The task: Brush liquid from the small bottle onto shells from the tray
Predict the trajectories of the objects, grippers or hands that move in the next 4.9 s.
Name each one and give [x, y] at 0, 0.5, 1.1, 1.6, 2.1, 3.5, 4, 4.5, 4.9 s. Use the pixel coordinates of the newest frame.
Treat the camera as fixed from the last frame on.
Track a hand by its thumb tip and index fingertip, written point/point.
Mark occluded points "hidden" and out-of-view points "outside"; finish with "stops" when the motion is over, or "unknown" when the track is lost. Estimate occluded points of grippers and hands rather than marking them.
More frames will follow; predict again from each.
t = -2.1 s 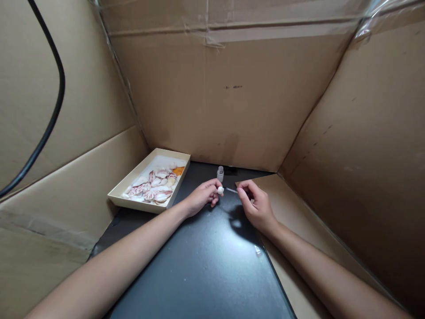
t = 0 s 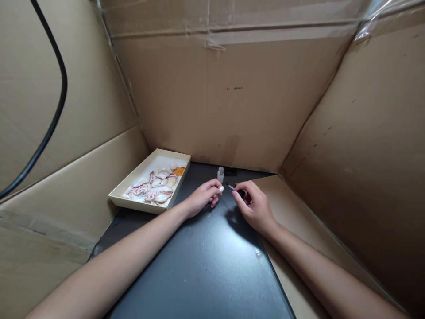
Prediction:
left hand: [224, 190]/[220, 191] [223, 191]/[220, 190] [220, 191]/[220, 189] [219, 191]/[220, 189] [220, 191]/[222, 187] [221, 194]/[221, 186] [221, 195]/[222, 187] [222, 193]/[219, 183] [220, 189]/[214, 184]

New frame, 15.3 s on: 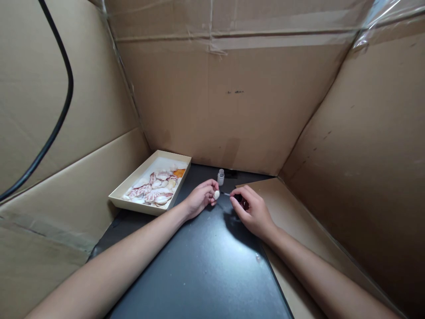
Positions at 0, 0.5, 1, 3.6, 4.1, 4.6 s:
left hand: [215, 195]/[217, 189] [216, 190]/[216, 187] [215, 193]/[218, 188] [168, 173]/[170, 167] [172, 170]/[168, 169] [173, 162]/[173, 162]

